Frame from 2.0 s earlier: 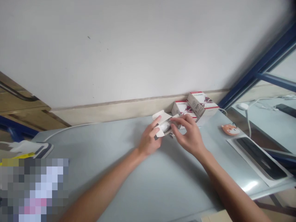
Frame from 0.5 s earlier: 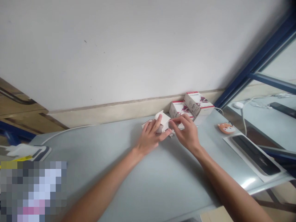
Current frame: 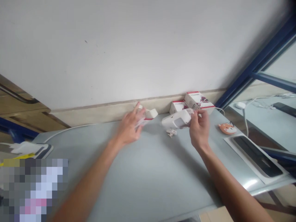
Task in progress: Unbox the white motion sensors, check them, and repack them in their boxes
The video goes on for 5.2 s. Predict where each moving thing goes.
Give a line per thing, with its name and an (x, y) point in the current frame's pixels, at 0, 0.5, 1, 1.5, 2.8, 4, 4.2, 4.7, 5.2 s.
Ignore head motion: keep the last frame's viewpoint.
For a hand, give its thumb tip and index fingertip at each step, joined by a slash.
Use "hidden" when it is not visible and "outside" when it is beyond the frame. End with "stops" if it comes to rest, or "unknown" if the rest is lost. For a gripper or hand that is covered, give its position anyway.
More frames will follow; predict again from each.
white and red cardboard sensor box: (142, 118) (122, 132) (118, 130) stops
white motion sensor: (177, 120) (170, 127) (165, 132) (159, 131) (141, 128) (150, 139) (153, 144) (153, 145) (154, 148)
clear plastic bag: (180, 120) (174, 125) (168, 129) (162, 127) (156, 124) (163, 131) stops
left hand: (138, 125)/(145, 109) (121, 131)/(129, 118) (157, 132)/(160, 128) (155, 133)/(160, 133) (137, 130)/(145, 125) (144, 140)/(156, 136) (147, 144)/(160, 140) (147, 146)/(160, 145) (147, 149)/(159, 150)
right hand: (194, 111)/(194, 115) (183, 115)/(185, 119) (174, 119)/(177, 123) (170, 121)/(170, 120) (159, 136)/(155, 135) (165, 128)/(161, 127) (163, 128)/(160, 132) (171, 121)/(169, 127) (184, 114)/(179, 120)

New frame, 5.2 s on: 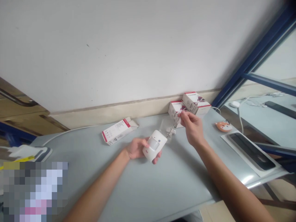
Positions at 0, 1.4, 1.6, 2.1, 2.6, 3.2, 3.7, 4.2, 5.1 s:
white motion sensor: (154, 146) (147, 158) (148, 156) (149, 161) (149, 161) (148, 161) (149, 159) (147, 159) (146, 158)
left hand: (148, 147)/(159, 148) (145, 144)/(153, 158) (147, 141)/(155, 158) (147, 146)/(154, 162) (147, 147)/(155, 162) (148, 147)/(156, 161) (143, 152)/(154, 154) (142, 149)/(151, 157) (142, 149)/(152, 155)
right hand: (182, 112)/(178, 118) (193, 110)/(187, 116) (197, 108)/(190, 114) (216, 101)/(205, 108) (198, 104)/(193, 104) (198, 104)/(193, 104) (206, 101)/(202, 111) (204, 103)/(199, 109) (197, 107)/(195, 101)

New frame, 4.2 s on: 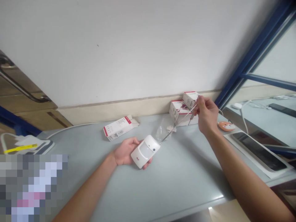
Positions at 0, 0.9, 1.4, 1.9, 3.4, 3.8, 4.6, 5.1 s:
white motion sensor: (145, 152) (145, 151) (145, 148) (146, 139) (136, 132) (138, 131) (140, 134) (145, 140)
clear plastic bag: (162, 131) (162, 131) (162, 131) (162, 131) (162, 131) (162, 131) (169, 122) (167, 126)
left hand: (141, 142)/(150, 151) (141, 143)/(151, 149) (141, 140)/(151, 143) (141, 133)/(148, 132) (131, 125)/(137, 123) (136, 131)/(140, 126) (138, 133)/(143, 127) (143, 139)/(150, 132)
right hand: (201, 95)/(198, 103) (195, 100)/(193, 95) (184, 106)/(188, 98) (161, 129)/(159, 121) (167, 131)/(159, 127) (165, 131)/(159, 122) (182, 109)/(179, 111) (177, 112)/(172, 114)

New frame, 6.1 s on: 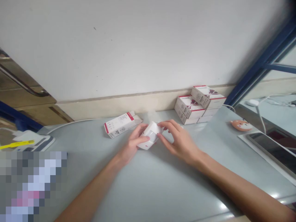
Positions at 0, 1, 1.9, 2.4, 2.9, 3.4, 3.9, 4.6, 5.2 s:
white motion sensor: (149, 136) (149, 134) (152, 133) (154, 128) (154, 128) (155, 130) (145, 126) (146, 127) (150, 129)
clear plastic bag: (153, 121) (160, 119) (161, 114) (154, 119) (153, 124) (155, 128) (147, 127) (150, 127) (154, 129)
left hand: (150, 136)/(151, 128) (152, 135)/(151, 127) (150, 129)/(147, 124) (148, 132)/(149, 125) (152, 136)/(152, 129) (157, 139)/(152, 131) (143, 124)/(146, 124) (146, 127)/(147, 123) (152, 139)/(142, 121)
right hand: (160, 135)/(158, 128) (162, 134)/(157, 129) (157, 133)/(156, 133) (159, 137)/(155, 129) (158, 140)/(158, 134) (158, 144)/(157, 139) (158, 135)/(160, 139) (162, 127)/(164, 126) (164, 129)/(164, 129)

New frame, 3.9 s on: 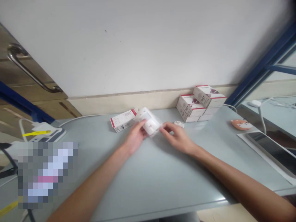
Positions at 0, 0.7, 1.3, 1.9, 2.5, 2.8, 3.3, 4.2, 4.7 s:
white and red cardboard sensor box: (124, 120) (124, 120) (124, 120) (124, 120) (124, 120) (124, 120) (124, 120) (147, 125) (151, 126)
white motion sensor: (148, 121) (149, 122) (152, 124) (153, 127) (156, 126) (157, 121) (152, 132) (168, 113) (165, 115)
clear plastic bag: (150, 122) (152, 123) (156, 125) (155, 127) (157, 127) (159, 121) (153, 132) (169, 112) (165, 114)
left hand: (147, 119)/(149, 119) (149, 122)/(150, 119) (154, 133)/(146, 116) (154, 130)/(152, 122) (143, 119)/(156, 118) (154, 126)/(154, 126) (145, 120)/(149, 128) (150, 133)/(150, 117) (155, 135)/(152, 118)
right hand: (160, 129)/(161, 133) (164, 122)/(166, 121) (166, 124)/(166, 124) (169, 124)/(166, 117) (169, 123)/(169, 114) (171, 118)/(176, 113) (161, 137)/(162, 115) (165, 123)/(169, 108) (164, 127)/(165, 111)

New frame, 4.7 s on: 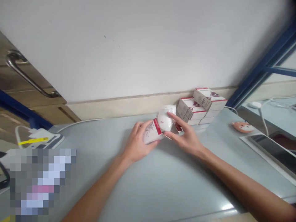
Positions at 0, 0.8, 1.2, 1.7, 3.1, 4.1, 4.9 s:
white and red cardboard sensor box: (152, 131) (155, 133) (151, 127) (144, 124) (152, 133) stops
white motion sensor: (166, 119) (166, 117) (161, 119) (145, 119) hidden hidden hidden
clear plastic bag: (166, 118) (167, 117) (161, 119) (145, 119) hidden hidden hidden
small white mounting bracket: (181, 129) (181, 129) (181, 129) (181, 129) (166, 122) hidden hidden
left hand: (157, 140)/(153, 122) (158, 140)/(154, 122) (157, 135)/(150, 120) (154, 132)/(139, 118) (161, 135)/(143, 119) stops
right hand: (165, 132)/(166, 115) (170, 125)/(176, 105) (170, 128)/(167, 120) (178, 125)/(173, 115) (158, 123)/(154, 122) unknown

